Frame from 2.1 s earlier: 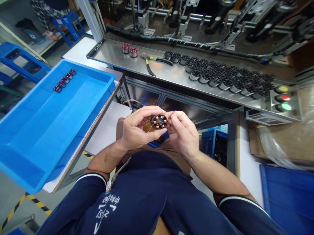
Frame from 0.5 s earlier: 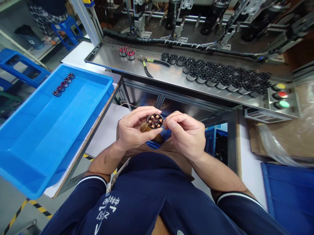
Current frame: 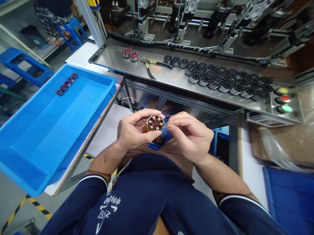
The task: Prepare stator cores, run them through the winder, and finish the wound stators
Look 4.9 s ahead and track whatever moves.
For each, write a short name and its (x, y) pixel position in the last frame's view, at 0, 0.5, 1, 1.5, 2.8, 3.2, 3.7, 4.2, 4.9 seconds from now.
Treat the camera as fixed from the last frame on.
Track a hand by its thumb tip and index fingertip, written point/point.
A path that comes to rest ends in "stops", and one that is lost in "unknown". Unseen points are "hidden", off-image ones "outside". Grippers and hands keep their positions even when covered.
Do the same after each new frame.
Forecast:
copper-wound stator: (156, 123) (158, 123) (163, 126) (166, 125) (164, 124) (164, 119) (165, 123) (163, 124) (166, 127)
left hand: (165, 135)/(163, 113) (166, 135)/(166, 114) (167, 137)/(170, 120) (177, 140)/(170, 115) (157, 128)/(161, 117) (166, 134)/(158, 115) (165, 134)/(163, 114) (161, 135)/(163, 124) (165, 130)/(164, 120)
right hand: (166, 125)/(167, 129) (165, 135)/(170, 121) (166, 139)/(164, 138) (175, 131)/(173, 131) (173, 122)/(172, 125) (175, 117)/(173, 126) (169, 118)/(168, 124) (172, 118)/(171, 126) (173, 139)/(182, 112)

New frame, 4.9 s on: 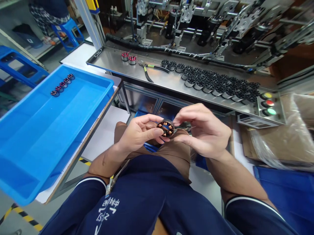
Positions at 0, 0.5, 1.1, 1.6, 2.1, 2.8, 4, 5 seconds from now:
copper-wound stator: (165, 129) (164, 127) (166, 123) (162, 116) (166, 112) (167, 117) (172, 117) (169, 125)
left hand: (164, 131)/(163, 122) (154, 132)/(154, 109) (153, 114)/(163, 109) (162, 132)/(157, 107) (167, 122)/(170, 106) (171, 132)/(163, 106) (168, 132)/(167, 105) (168, 137)/(177, 116)
right hand: (172, 140)/(181, 114) (173, 123)/(172, 129) (175, 116)/(174, 125) (179, 109)/(178, 119) (181, 109)/(182, 119) (184, 105)/(185, 117) (163, 124)/(171, 110) (176, 128)/(177, 128)

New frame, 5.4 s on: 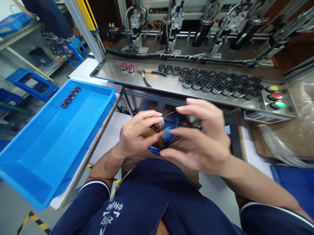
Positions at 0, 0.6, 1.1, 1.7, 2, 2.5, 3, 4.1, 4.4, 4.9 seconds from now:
copper-wound stator: (158, 125) (135, 114) (120, 111) (133, 114) (135, 117) (148, 116) (149, 119) (148, 123) stops
green-and-black cutting pliers: (147, 74) (147, 74) (148, 77) (158, 79) (173, 62) (170, 144) (163, 139) (163, 139) (162, 138) (164, 133)
left hand: (162, 133)/(165, 119) (143, 121)/(139, 108) (123, 112)/(121, 106) (134, 113)/(133, 106) (142, 124)/(136, 109) (153, 123)/(149, 110) (153, 125)/(150, 112) (150, 126)/(151, 119) (150, 128)/(151, 121) (150, 131)/(149, 119)
right hand: (163, 145)/(170, 132) (151, 88)/(150, 81) (143, 83)/(150, 75) (156, 84)/(159, 80) (172, 69)/(168, 69) (164, 154)/(162, 135) (160, 148)/(157, 129) (163, 146)/(157, 128) (162, 145)/(156, 126) (164, 141)/(159, 125)

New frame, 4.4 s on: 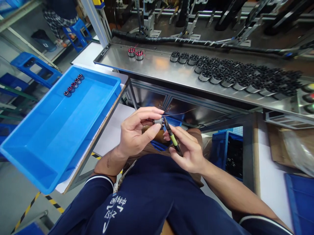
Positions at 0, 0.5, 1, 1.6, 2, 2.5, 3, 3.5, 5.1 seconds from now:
copper-wound stator: (159, 121) (157, 121) (158, 120) (157, 122) (156, 122) (153, 117) (139, 116) (108, 113) (63, 99)
green-and-black cutting pliers: (172, 137) (173, 131) (185, 145) (179, 143) (179, 143) (188, 137) (183, 134) (158, 63) (154, 63)
left hand: (160, 126)/(162, 118) (159, 129)/(160, 116) (158, 125)/(166, 116) (156, 130)/(154, 114) (155, 130)/(154, 112) (155, 123)/(157, 113) (130, 120)/(137, 97) (113, 113)/(105, 102) unknown
right hand: (170, 144)/(166, 123) (172, 139)/(167, 121) (187, 163)/(176, 137) (181, 162)/(168, 136) (179, 157)/(166, 136) (183, 148)/(178, 129) (180, 148)/(175, 131) (157, 68)/(159, 61) (153, 65)/(154, 61)

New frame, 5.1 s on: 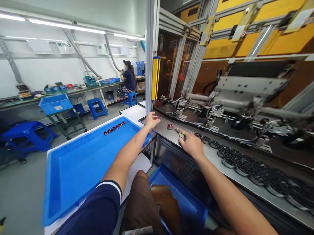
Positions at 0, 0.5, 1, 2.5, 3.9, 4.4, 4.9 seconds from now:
red-wound stator: hidden (180, 172) (200, 196) (202, 204) (195, 200) (194, 201) (193, 199)
right hand: (181, 136)/(181, 133) (197, 171)/(193, 169) (229, 226)/(227, 230) (220, 231)/(227, 221) (211, 212)/(212, 221) (212, 204)/(210, 210) (211, 201)/(209, 200)

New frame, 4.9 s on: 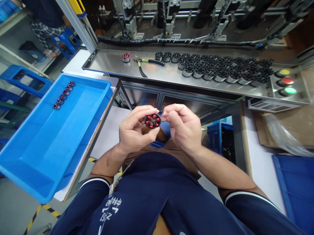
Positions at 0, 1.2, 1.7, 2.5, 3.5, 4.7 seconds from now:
red-wound stator: (153, 121) (152, 117) (147, 117) (149, 117) (160, 122) (159, 111)
left hand: (160, 127)/(160, 110) (162, 128)/(158, 106) (158, 126)/(156, 104) (160, 126)/(156, 104) (170, 134)/(166, 110) (150, 120)/(163, 104)
right hand: (166, 112)/(166, 113) (164, 115)/(165, 122) (160, 118)/(158, 120) (162, 121)/(163, 126) (163, 131)/(166, 136) (171, 110)/(170, 118)

